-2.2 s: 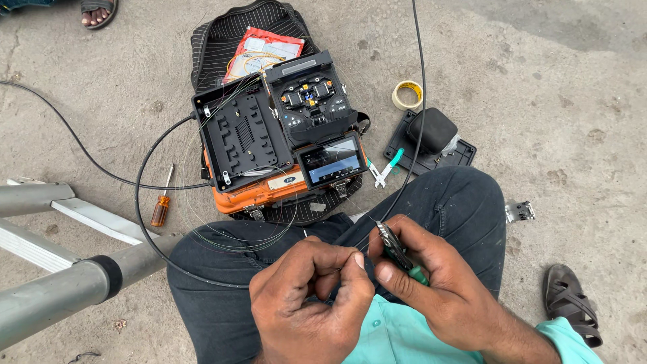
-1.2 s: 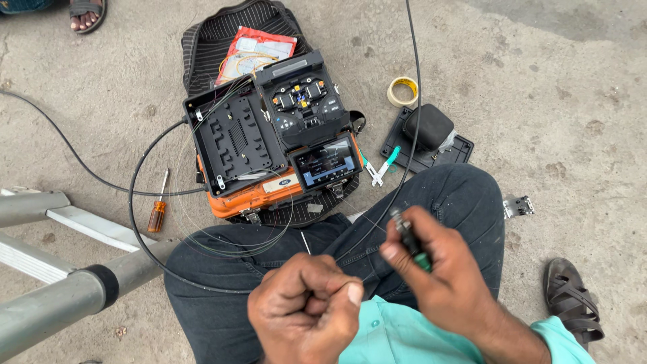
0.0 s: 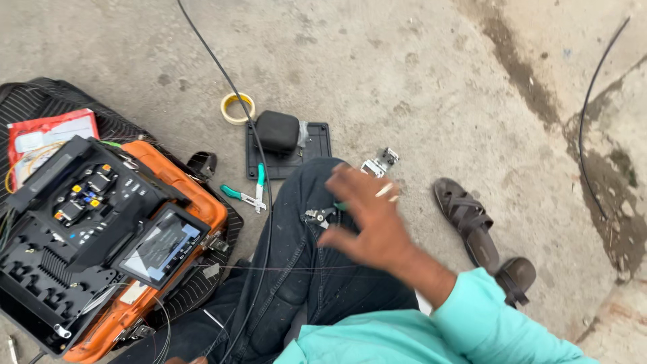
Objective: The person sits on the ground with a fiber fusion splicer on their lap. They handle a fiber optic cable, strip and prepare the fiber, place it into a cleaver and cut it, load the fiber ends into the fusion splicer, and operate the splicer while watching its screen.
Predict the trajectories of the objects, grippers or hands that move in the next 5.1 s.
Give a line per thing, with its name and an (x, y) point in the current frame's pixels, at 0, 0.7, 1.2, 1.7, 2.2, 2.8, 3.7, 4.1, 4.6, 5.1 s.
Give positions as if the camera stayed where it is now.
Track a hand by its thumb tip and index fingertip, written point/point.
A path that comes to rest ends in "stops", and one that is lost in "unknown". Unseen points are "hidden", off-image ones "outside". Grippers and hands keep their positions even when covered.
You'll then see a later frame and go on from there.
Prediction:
silver fiber cleaver: (379, 165) (374, 163) (393, 150) (270, 274) (221, 341) (230, 334) (238, 326) (242, 324) (219, 346) (226, 332)
thin optical fiber strand: (224, 360) outside (190, 347) outside outside outside outside outside outside hidden
right hand: (338, 218)/(348, 177) (357, 172)/(377, 154) (378, 171)/(389, 132) (284, 289)/(254, 232) outside/(206, 302) outside/(216, 297) (245, 343)/(227, 284) outside/(232, 291) outside/(226, 297) outside/(223, 289)

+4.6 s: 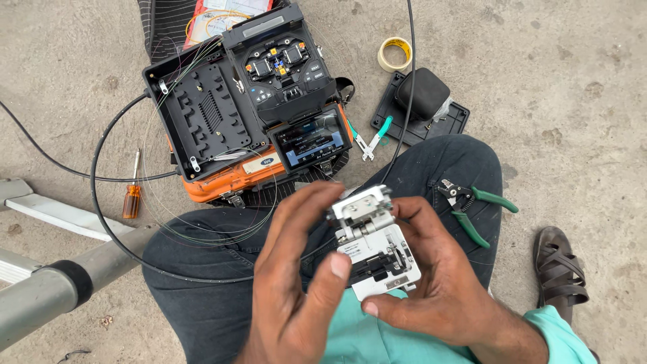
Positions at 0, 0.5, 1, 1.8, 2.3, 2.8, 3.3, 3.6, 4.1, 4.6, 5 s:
silver fiber cleaver: (375, 249) (386, 241) (392, 256) (408, 228) (445, 212) (549, 157) (515, 169) (515, 169) hidden hidden hidden
thin optical fiber strand: (346, 273) hidden hidden (372, 261) (376, 260) (287, 204) (209, 156) (222, 109) (218, 94) (241, 73) (241, 77)
left hand: (339, 259)/(332, 200) (401, 312)/(386, 258) (397, 298)/(389, 236) (380, 276)/(366, 230) (361, 260)/(357, 252) unknown
right hand: (369, 304)/(375, 213) (396, 293)/(384, 205) (374, 296)/(391, 184) (421, 274)/(398, 192) (466, 238)/(452, 163) (513, 157)/(567, 134) (512, 164)/(541, 177) (480, 63)/(491, 46) (264, 73)/(260, 59) (266, 53)/(257, 46) (263, 52)/(255, 44)

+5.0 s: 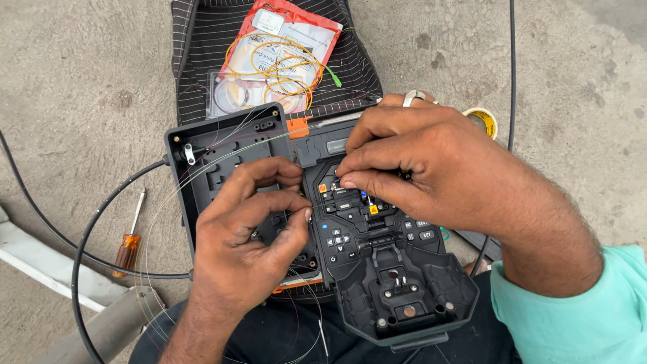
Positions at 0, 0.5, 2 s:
black fusion splicer wind cover: (404, 297) (404, 297) (371, 198)
right hand: (357, 189)/(347, 177) (356, 191)/(348, 177) (377, 192)/(369, 156)

